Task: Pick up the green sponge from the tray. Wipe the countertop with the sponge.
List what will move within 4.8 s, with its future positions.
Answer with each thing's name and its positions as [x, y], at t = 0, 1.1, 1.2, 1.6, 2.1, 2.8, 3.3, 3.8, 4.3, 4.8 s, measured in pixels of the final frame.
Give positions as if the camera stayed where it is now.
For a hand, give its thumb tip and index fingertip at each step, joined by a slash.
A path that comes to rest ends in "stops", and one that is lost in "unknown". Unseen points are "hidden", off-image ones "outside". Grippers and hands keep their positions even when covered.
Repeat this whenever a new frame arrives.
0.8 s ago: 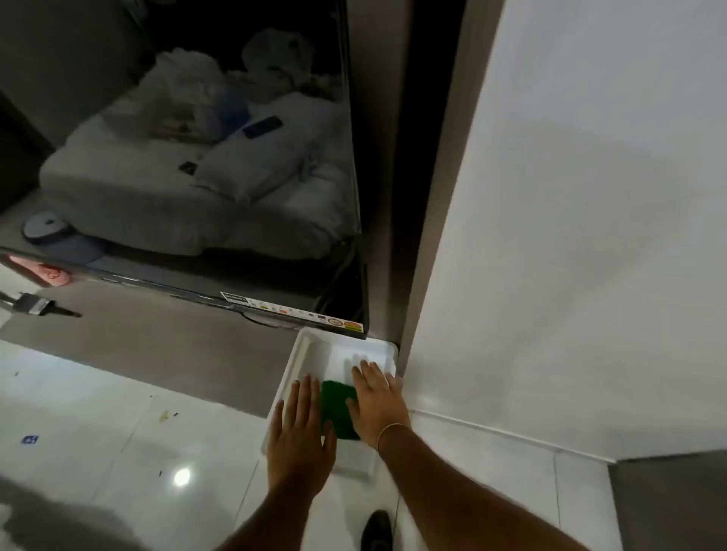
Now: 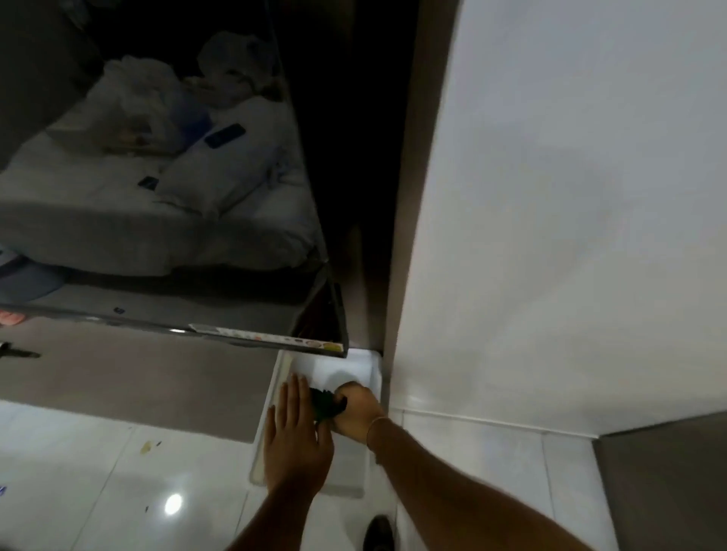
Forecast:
green sponge: [327, 404] hidden hidden outside outside outside outside outside outside outside
left hand: [321, 421]/[301, 379] outside outside outside outside outside outside outside outside outside

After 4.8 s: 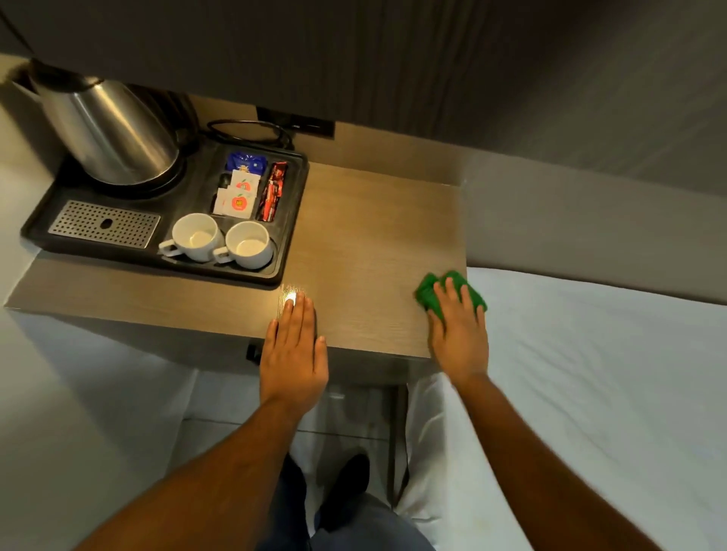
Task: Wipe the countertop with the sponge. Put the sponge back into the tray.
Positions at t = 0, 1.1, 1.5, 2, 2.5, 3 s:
green sponge: [450, 295] [417, 219] [331, 343] [195, 382] outside outside
left hand: [319, 338]/[304, 299] [302, 323]/[289, 280] [307, 291]/[296, 250] [140, 435]/[100, 402] outside unknown
right hand: [434, 310]/[437, 284] [401, 226]/[404, 208] [313, 372]/[300, 334] [189, 365]/[193, 366] outside outside

